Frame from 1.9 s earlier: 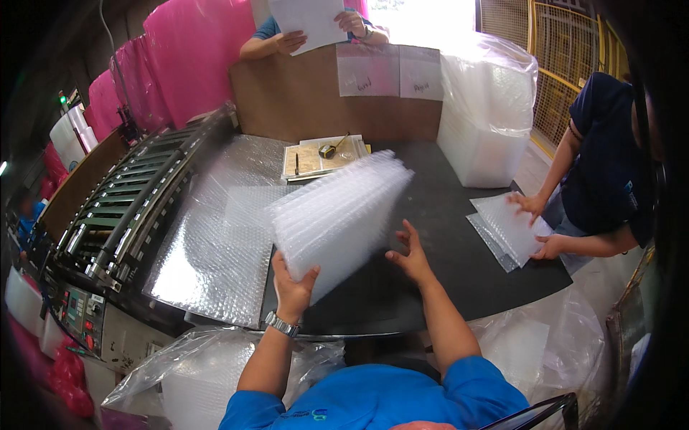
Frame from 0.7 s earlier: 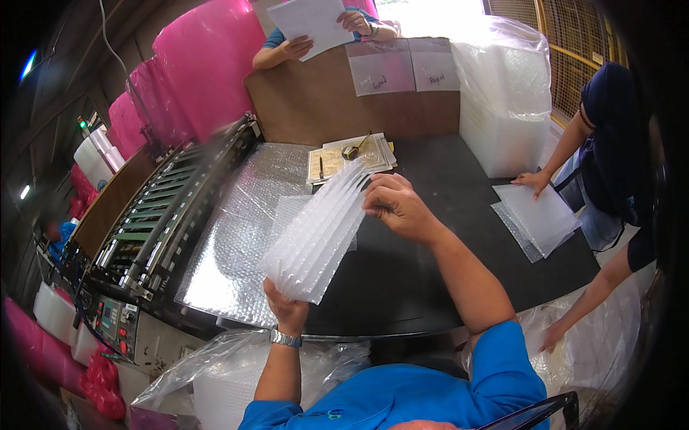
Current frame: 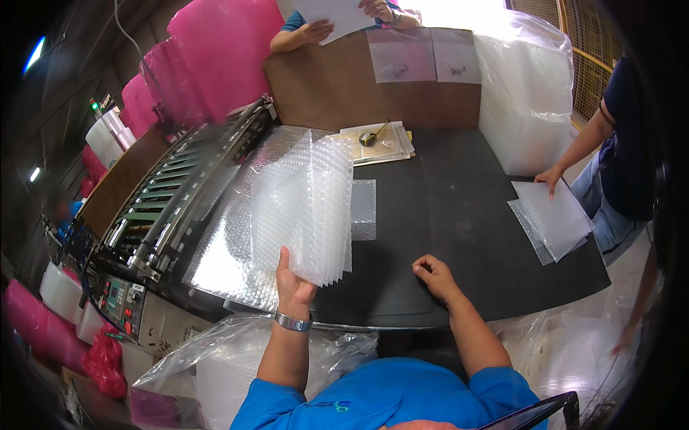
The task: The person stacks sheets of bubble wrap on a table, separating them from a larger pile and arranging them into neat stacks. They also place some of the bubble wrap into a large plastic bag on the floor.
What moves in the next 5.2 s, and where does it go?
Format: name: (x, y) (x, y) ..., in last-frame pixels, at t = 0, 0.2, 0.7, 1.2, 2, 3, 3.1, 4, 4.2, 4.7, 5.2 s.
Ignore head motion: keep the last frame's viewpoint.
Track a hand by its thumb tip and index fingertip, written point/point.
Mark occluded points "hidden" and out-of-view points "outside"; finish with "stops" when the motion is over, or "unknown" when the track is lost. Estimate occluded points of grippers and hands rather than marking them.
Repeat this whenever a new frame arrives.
stack of bubble wrap sheets: (303, 210) (304, 206) (344, 233) (458, 272) (543, 372) (526, 344) stops
stack of bubble wrap sheets: (358, 210) (358, 210) (358, 210) (358, 210) (358, 210) (363, 207) (363, 205) (379, 210) (377, 211) (372, 215) (366, 217)
left hand: (281, 247)/(303, 237) (281, 246)/(303, 235) (314, 266)/(332, 255) (401, 337)/(401, 323) (393, 310)/(394, 294) (362, 235)/(350, 219) (361, 238)/(348, 223) (364, 236)/(373, 222) (336, 218)/(324, 203) (326, 223)/(305, 212) (335, 221)/(317, 212)
right hand: (414, 266)/(415, 268) (413, 270)/(414, 271) (430, 275)/(416, 253) (490, 309)/(490, 286) (532, 386)/(527, 390) (406, 213)/(428, 194) (405, 216)/(424, 194) (432, 207)/(441, 194) (423, 213)/(431, 194) (413, 219)/(422, 191) (414, 203)/(423, 198)

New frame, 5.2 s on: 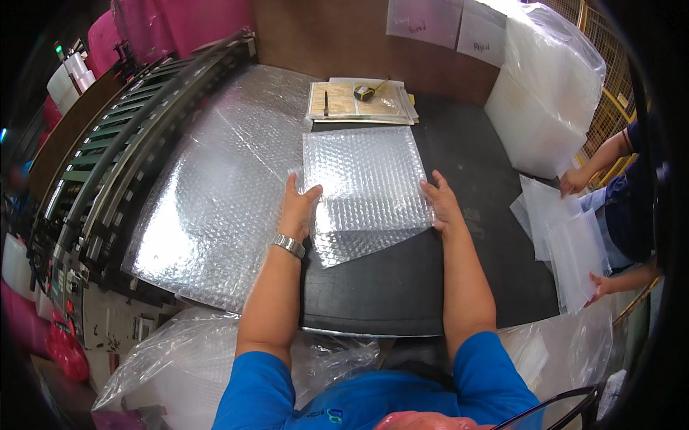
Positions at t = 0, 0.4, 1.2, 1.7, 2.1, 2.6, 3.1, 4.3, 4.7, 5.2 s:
stack of bubble wrap sheets: (366, 191) (369, 194) (366, 183) (372, 184) (378, 185) (377, 185) (347, 201) (416, 236) (459, 301) (393, 226)
clear bubble wrap sheet: hidden hidden (201, 136) (201, 136) (273, 157) (303, 158) (326, 207) hidden hidden hidden
left hand: (320, 189)/(295, 174) (318, 185)/(289, 172) (313, 182)/(314, 169) (317, 184)/(306, 161) (333, 199)/(320, 174) (316, 199)/(309, 184) (329, 200)/(312, 172) (340, 249)/(268, 210) (357, 285)/(328, 235) (351, 277)/(320, 255)
right hand: (421, 181)/(427, 175) (414, 197)/(417, 179) (406, 197)/(425, 173) (407, 201)/(425, 177) (414, 201)/(432, 178) (411, 203)/(427, 175) (395, 210)/(404, 178) (448, 255)/(458, 222) (482, 273)/(541, 216) (422, 256)/(441, 225)

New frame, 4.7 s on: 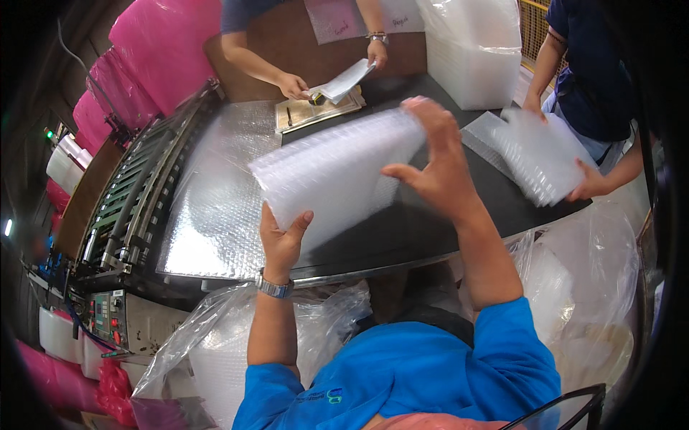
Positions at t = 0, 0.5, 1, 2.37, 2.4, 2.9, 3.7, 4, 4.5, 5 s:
stack of bubble wrap sheets: (339, 177) (325, 169) (277, 174) (321, 187) (324, 190) (533, 201) (552, 294) (551, 301) stops
left hand: (311, 215)/(286, 190) (316, 220)/(293, 212) (279, 222)/(254, 221) (298, 222)/(321, 214) (301, 223)/(323, 215) (390, 265)/(380, 245) (388, 324)/(388, 312) (386, 325)/(384, 313) (388, 324)/(386, 317) (383, 328)/(381, 320)
right hand: (388, 172)/(403, 109) (386, 200)/(400, 174) (385, 223)/(382, 205) (427, 200)/(407, 192) (429, 206)/(407, 195) (569, 239)/(562, 226) (556, 263)/(576, 265) (480, 258)/(494, 231) (462, 254)/(465, 226) (458, 273)/(463, 245)

